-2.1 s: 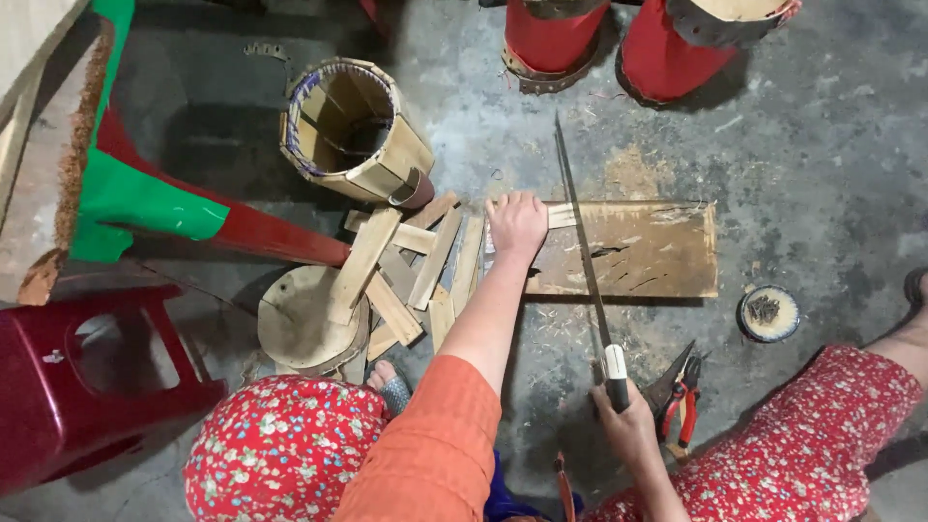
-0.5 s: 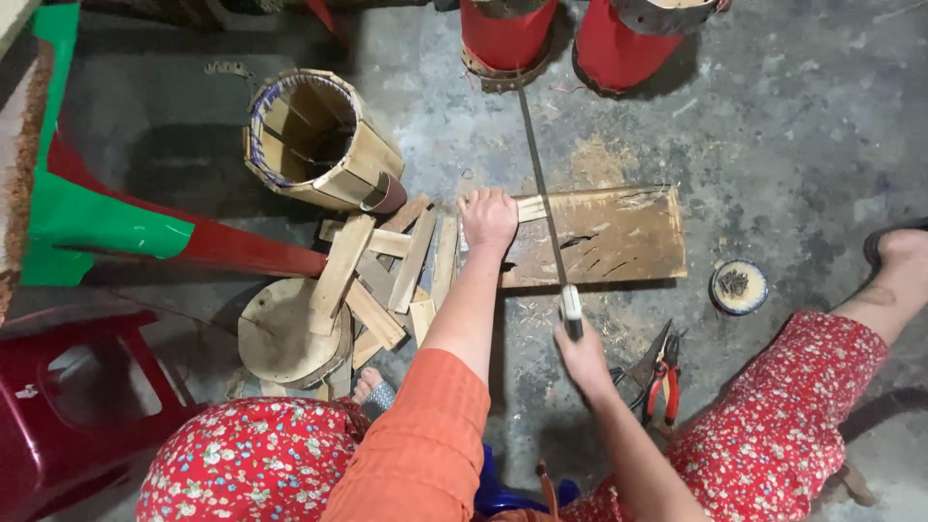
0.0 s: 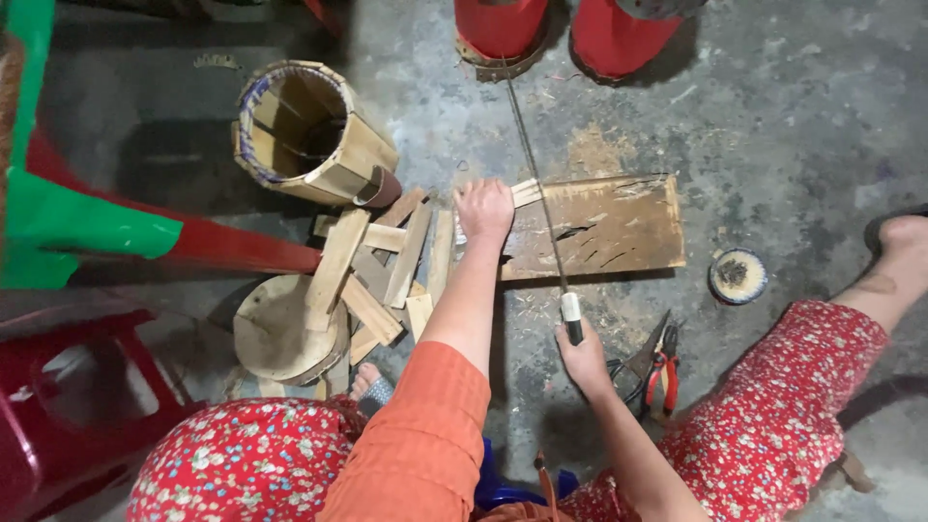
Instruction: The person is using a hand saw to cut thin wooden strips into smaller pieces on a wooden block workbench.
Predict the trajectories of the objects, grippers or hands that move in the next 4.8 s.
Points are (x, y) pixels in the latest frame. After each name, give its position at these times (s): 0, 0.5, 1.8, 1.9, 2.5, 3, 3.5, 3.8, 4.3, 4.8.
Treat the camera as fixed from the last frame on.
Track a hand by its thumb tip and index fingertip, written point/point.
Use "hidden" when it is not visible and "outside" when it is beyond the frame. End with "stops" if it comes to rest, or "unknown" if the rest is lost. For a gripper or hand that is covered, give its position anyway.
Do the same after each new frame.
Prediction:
hand saw with black and white handle: (545, 212) (544, 192) (542, 209) (542, 208) (558, 253) (562, 256) (573, 248) (548, 248) stops
bundle of thin pale wooden strips: (518, 194) (518, 197) (515, 212) (515, 211) (516, 215) stops
left hand: (500, 182)/(497, 192) (502, 184)/(497, 192) (500, 202)/(496, 209) (502, 201)/(496, 207) (507, 203)/(501, 194) (511, 255)/(506, 214) (526, 275)/(507, 214) (527, 276)/(501, 211) (527, 271)/(502, 210) (506, 211)/(491, 196)
right hand: (559, 324)/(563, 330) (555, 310)/(559, 318) (560, 316)/(565, 319) (561, 323)/(566, 326) (570, 367)/(573, 379) (578, 372)/(580, 378) (582, 373)/(588, 368) (571, 370)/(575, 367) (572, 374)/(578, 371) (565, 369)/(572, 368)

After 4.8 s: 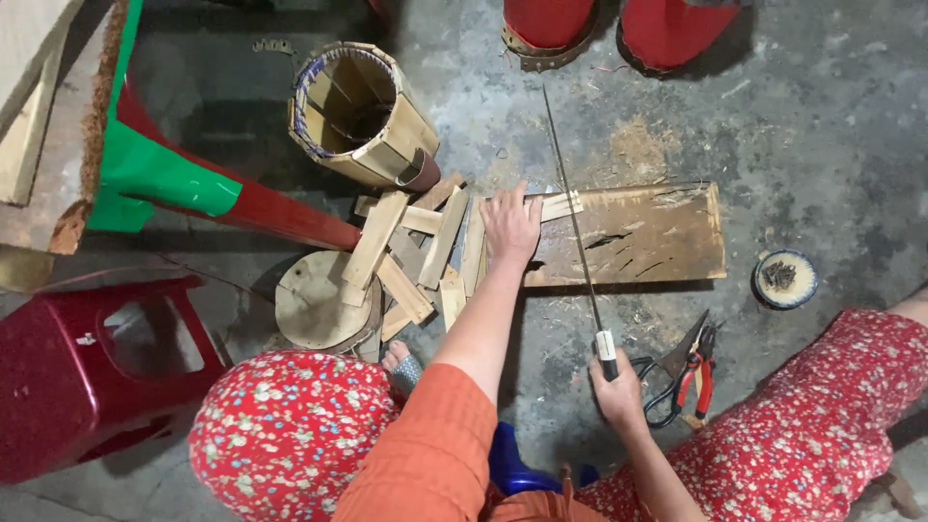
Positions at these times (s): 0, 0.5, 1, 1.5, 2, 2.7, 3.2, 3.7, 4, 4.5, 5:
hand saw with black and white handle: (579, 239) (580, 239) (583, 243) (577, 226) (573, 216) (575, 221) (575, 221) (588, 211) (572, 210) (567, 204) (575, 213)
right hand: (589, 359)/(597, 359) (601, 358)/(607, 361) (603, 363)/(612, 363) (596, 348)/(603, 351) (589, 334)/(596, 336) (591, 336)/(596, 340) (595, 339)/(601, 342) (597, 323)/(602, 326) (595, 326)/(601, 326) (594, 312)/(601, 312) (600, 331)/(606, 331)

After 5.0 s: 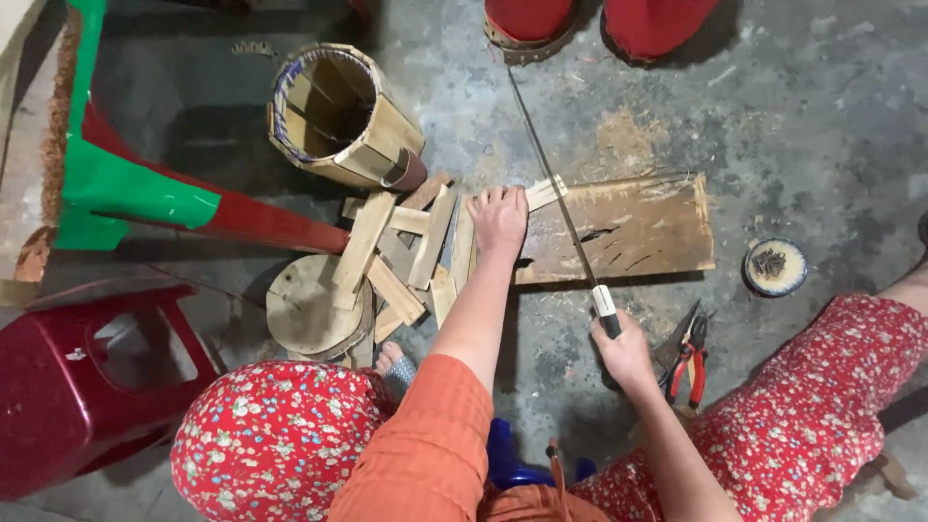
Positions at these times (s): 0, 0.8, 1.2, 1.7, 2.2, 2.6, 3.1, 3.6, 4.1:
hand saw with black and white handle: (564, 207) (557, 193) (557, 198) (556, 189) (567, 221) (556, 197) (553, 188) (556, 195) (560, 205)
right hand: (593, 325)/(599, 324) (578, 297)/(583, 295) (578, 304)/(581, 303) (576, 292)/(582, 291) (595, 328)/(600, 326) (579, 299)/(584, 296) (570, 290)/(576, 289) (573, 298)/(580, 298) (571, 310)/(577, 309)

